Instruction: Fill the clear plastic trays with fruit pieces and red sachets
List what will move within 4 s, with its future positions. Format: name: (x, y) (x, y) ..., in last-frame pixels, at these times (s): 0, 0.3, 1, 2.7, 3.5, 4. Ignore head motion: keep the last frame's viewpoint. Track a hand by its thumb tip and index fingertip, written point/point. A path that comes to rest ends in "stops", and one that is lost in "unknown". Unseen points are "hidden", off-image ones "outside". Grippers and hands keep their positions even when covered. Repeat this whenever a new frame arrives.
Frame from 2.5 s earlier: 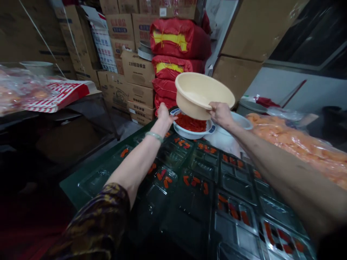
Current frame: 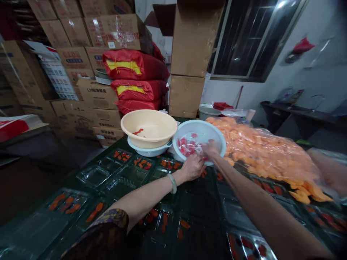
clear plastic tray: (200, 143) (200, 116) hidden hidden hidden hidden
bunch of red sachets: (188, 147) (188, 147) (194, 152) hidden hidden hidden
left hand: (206, 166)/(203, 164) (204, 166)/(201, 167) (203, 163)/(201, 154) (260, 207)/(258, 202) outside outside
right hand: (203, 147)/(208, 141) (211, 119)/(216, 112) (221, 148)/(223, 146) (280, 220)/(269, 215) outside unknown

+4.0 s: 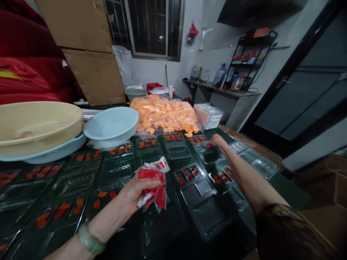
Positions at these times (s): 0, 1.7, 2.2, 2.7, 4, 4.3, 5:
bunch of red sachets: (153, 185) (112, 190) (96, 198) (88, 183) (129, 181) (125, 187) (98, 217)
white-backed red sachet: hidden hidden (150, 166) (172, 139) (168, 146) stops
left hand: (159, 184)/(157, 180) (150, 180)/(148, 177) (157, 182)/(154, 176) (146, 178)/(146, 168) (149, 167)/(149, 168) (144, 168)/(146, 168) (135, 171)/(134, 175)

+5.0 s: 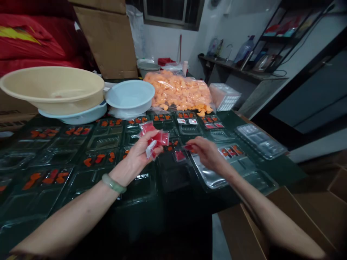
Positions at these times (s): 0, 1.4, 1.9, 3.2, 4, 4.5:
bunch of red sachets: (154, 140) (151, 147) (159, 148) (133, 160) (126, 159) (127, 157)
red sachet: (180, 155) (178, 151) hidden (152, 165) (152, 165) (154, 162)
red sachet: hidden hidden (173, 148) hidden (213, 157) (213, 157)
left hand: (158, 132)/(158, 135) (157, 140)/(157, 141) (166, 139)/(165, 143) (141, 146)/(140, 152) (132, 143)/(133, 151) (133, 143)/(134, 150)
right hand: (192, 146)/(186, 147) (183, 149)/(181, 150) (173, 148)/(173, 152) (170, 146)/(175, 148) (182, 153)/(184, 153) (165, 160)/(165, 155)

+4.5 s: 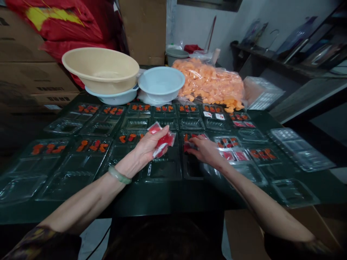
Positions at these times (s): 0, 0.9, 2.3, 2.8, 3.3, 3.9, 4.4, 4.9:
bunch of red sachets: (162, 139) (159, 140) (215, 158) (227, 163) (228, 164) (248, 186) (229, 166) (214, 174)
red sachet: hidden hidden (289, 187) (295, 189) (293, 169) (282, 170) stops
left hand: (169, 127)/(168, 134) (165, 126)/(166, 133) (222, 145)/(223, 154) (237, 152)/(235, 160) (238, 152)/(237, 162) (274, 198)/(259, 192) (234, 153)/(242, 160) (232, 156)/(224, 162)
right hand: (191, 149)/(191, 144) (187, 161)/(188, 148) (284, 164)/(277, 164) (289, 191)/(294, 193) (297, 169)/(291, 171) (258, 169)/(259, 176) (280, 169)/(280, 174) (229, 169)/(231, 175)

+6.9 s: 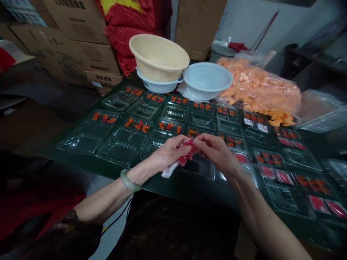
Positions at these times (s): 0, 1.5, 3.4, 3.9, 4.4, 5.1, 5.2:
bunch of red sachets: (182, 154) (159, 142) (159, 134) (166, 128) (173, 122) stops
red sachet: (191, 143) (200, 146) (204, 149) stops
red sachet: hidden (169, 130) hidden (206, 114) stops
left hand: (194, 146)/(193, 146) (168, 136)/(163, 139) (167, 121)/(165, 122) unknown

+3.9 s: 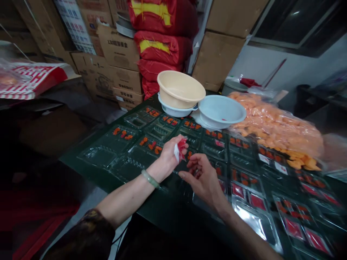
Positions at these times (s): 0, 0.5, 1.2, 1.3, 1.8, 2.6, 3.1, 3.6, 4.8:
bunch of red sachets: (182, 155) (188, 150) (187, 151) (187, 151) (179, 157) (178, 160) (175, 151) (178, 154) (163, 142)
red sachet: hidden hidden hidden (194, 157) (211, 139) hidden hidden (206, 137) (206, 137)
red sachet: hidden hidden hidden hidden hidden (198, 133) hidden hidden (183, 128)
white-backed red sachet: hidden hidden hidden hidden (174, 163) (184, 230) stops
right hand: (182, 169)/(191, 159) (193, 157)/(190, 159) (198, 161)/(192, 161) (202, 159)/(198, 161) (217, 140)/(217, 140) (201, 131)/(200, 135) (185, 135)/(183, 138) (178, 148)/(178, 149) (200, 126)/(201, 126)

